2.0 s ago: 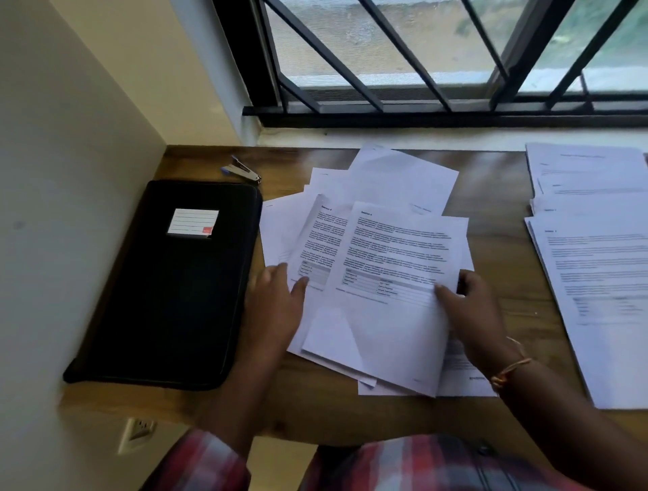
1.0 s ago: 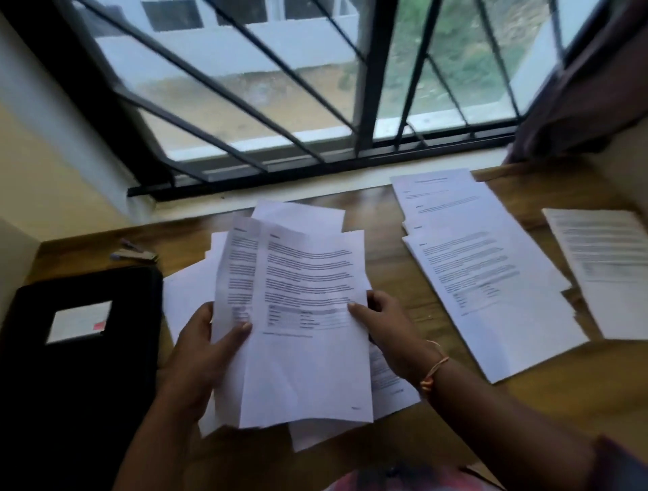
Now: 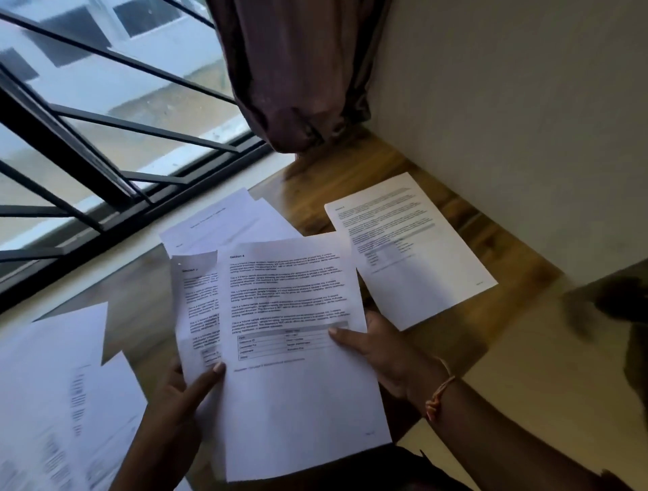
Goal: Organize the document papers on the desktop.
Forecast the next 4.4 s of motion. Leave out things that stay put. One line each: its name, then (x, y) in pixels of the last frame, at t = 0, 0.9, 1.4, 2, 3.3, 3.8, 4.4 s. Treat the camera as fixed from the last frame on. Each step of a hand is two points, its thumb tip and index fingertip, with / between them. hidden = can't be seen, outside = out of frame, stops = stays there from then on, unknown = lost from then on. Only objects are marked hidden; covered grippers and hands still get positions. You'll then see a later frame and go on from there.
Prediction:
bunch of printed sheets: (294, 354) (301, 331) (152, 407) (106, 450) (65, 445) (117, 485) (48, 472)
printed paper sheet: (25, 445) (25, 445) (25, 445) (86, 449) (186, 432) (162, 476) (118, 458)
left hand: (221, 371)/(221, 347) (237, 370)/(216, 345) (75, 490)/(55, 458) outside outside outside outside
right hand: (331, 329)/(327, 316) (336, 312)/(329, 297) (196, 371)/(189, 343) (126, 419)/(121, 403) (81, 446)/(76, 441) (125, 455)/(123, 437) (71, 453)/(71, 433)

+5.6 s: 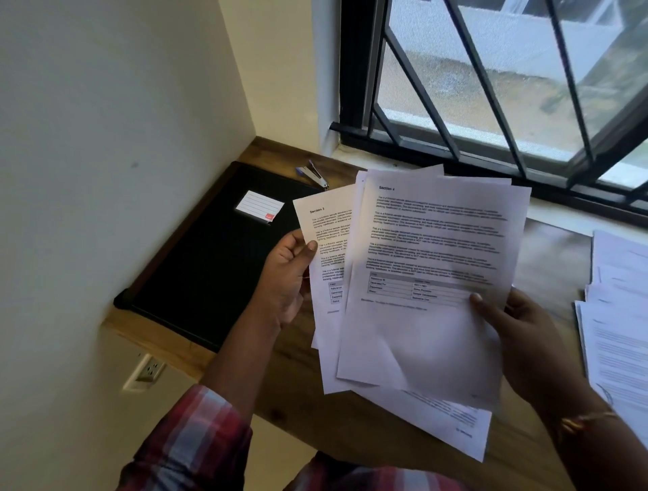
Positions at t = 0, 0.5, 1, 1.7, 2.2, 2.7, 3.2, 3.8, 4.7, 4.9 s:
bunch of printed sheets: (430, 289) (425, 299) (484, 295) (475, 292) (472, 297) (460, 328) (434, 330) (425, 309) (485, 273) (477, 269)
printed paper sheet: hidden hidden (384, 291) (371, 285) (351, 311) (334, 339) (330, 316) (325, 270) hidden hidden
left hand: (315, 244)/(318, 236) (332, 258)/(342, 250) (353, 312)/(323, 287) (330, 253)/(330, 256) (332, 248)/(338, 244) (359, 277)/(354, 250) (330, 308)/(296, 281) (309, 272)/(316, 263) (449, 310)/(424, 272) unknown
right hand: (478, 299)/(468, 283) (470, 310)/(467, 293) (509, 326)/(498, 315) (496, 316)/(482, 306) (502, 315)/(488, 301) (497, 327)/(493, 315) (467, 325)/(465, 317) (469, 315)/(463, 300) (578, 316)/(572, 301) unknown

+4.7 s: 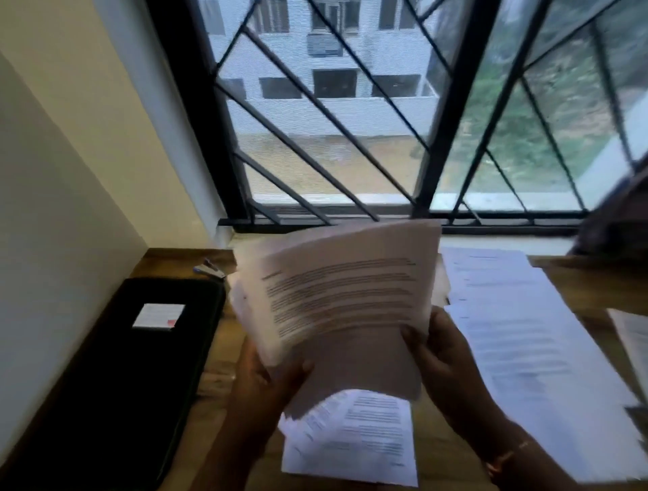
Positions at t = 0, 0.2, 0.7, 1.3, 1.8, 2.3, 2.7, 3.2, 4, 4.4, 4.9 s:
bunch of printed sheets: (344, 314) (340, 312) (329, 309) (539, 432) (523, 407) (518, 388) stops
printed paper sheet: (324, 274) (324, 274) (324, 274) (324, 274) (324, 274) (324, 274) (324, 274) (328, 291) (255, 259) (294, 343) (348, 386)
printed paper sheet: hidden hidden hidden (330, 368) (330, 368) (326, 368) (326, 379) (325, 388) stops

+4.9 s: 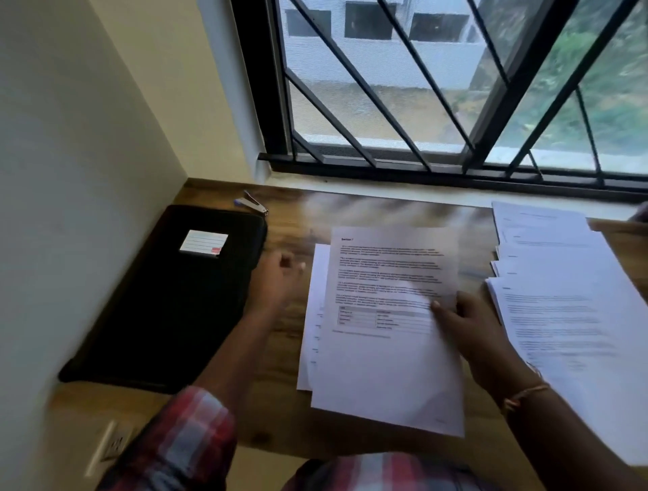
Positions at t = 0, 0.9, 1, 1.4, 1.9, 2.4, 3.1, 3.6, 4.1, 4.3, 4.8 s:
printed paper sheet: (390, 326) (423, 321) (426, 311) (418, 306) (413, 341) (395, 358) (382, 351) (427, 329) (424, 343) (411, 353) (387, 361)
printed paper sheet: (314, 319) (342, 322) (337, 319) (318, 339) (313, 349) (304, 364) (318, 399) hidden hidden hidden hidden
printed paper sheet: (430, 357) (430, 357) (430, 357) (430, 357) (430, 357) (430, 357) (430, 357) (339, 328) (314, 362) (308, 355) (295, 363)
left hand: (304, 263)/(295, 260) (327, 319)/(312, 311) (320, 307)/(307, 299) (336, 277)/(341, 267) (295, 356)/(261, 346) (304, 361)/(283, 351) (315, 332)/(316, 319) (327, 338)/(315, 327) (324, 306)/(320, 268) (301, 334)/(267, 314) (307, 353)/(274, 327)
right hand: (432, 301)/(425, 297) (464, 300)/(459, 296) (468, 296)/(461, 291) (454, 282)/(445, 280) (438, 307)/(432, 305) (411, 324)/(408, 323) (411, 318)/(422, 304) (461, 304)/(455, 291) (445, 309)/(444, 297) (425, 314)/(426, 304) (401, 325)/(403, 318)

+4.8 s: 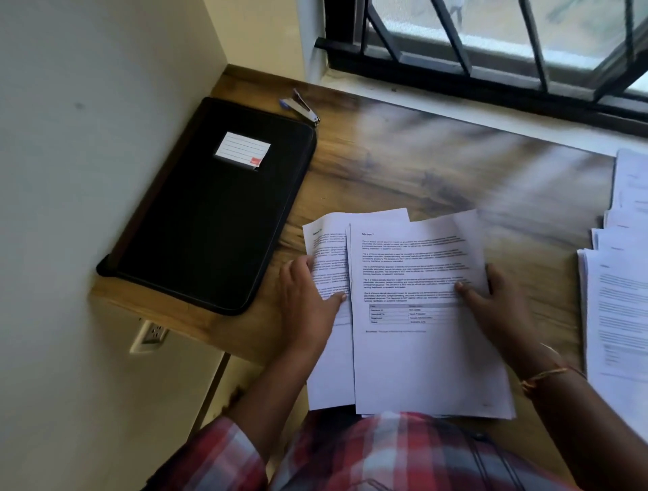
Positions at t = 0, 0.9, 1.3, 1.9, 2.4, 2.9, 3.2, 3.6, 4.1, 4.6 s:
printed paper sheet: (425, 314) (400, 318) (426, 262) (438, 253) (559, 258) outside outside outside outside outside
left hand: (344, 294)/(313, 261) (354, 289)/(337, 262) (373, 244)/(374, 211) (378, 247)/(384, 239) (488, 277)/(488, 252) outside/(645, 401) outside outside outside outside
right hand: (457, 285)/(461, 276) (433, 277)/(436, 269) (488, 234)/(479, 228) (516, 278)/(517, 264) outside outside outside outside outside outside

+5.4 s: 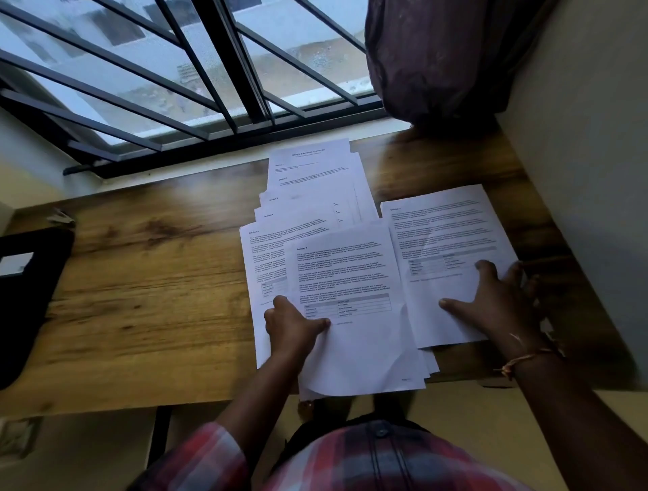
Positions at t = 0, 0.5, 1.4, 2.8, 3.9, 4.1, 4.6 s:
printed paper sheet: (352, 309) (357, 308) (355, 308) (423, 306) (450, 287) (431, 254) (377, 244)
thin stack of printed sheets: (454, 263) (455, 263) (455, 264) (480, 253) (465, 267) (436, 249) (379, 236)
left hand: (330, 320)/(293, 305) (324, 311)/(300, 299) (325, 312)/(306, 291) (390, 294)/(378, 279) (420, 263)/(413, 245) (390, 242)/(382, 221) (326, 264)/(316, 238)
right hand: (440, 304)/(478, 266) (440, 306)/(479, 267) (441, 303)/(481, 266) (490, 284)/(504, 293) (473, 283)/(512, 268) (479, 240)/(490, 231) (422, 254)/(418, 240)

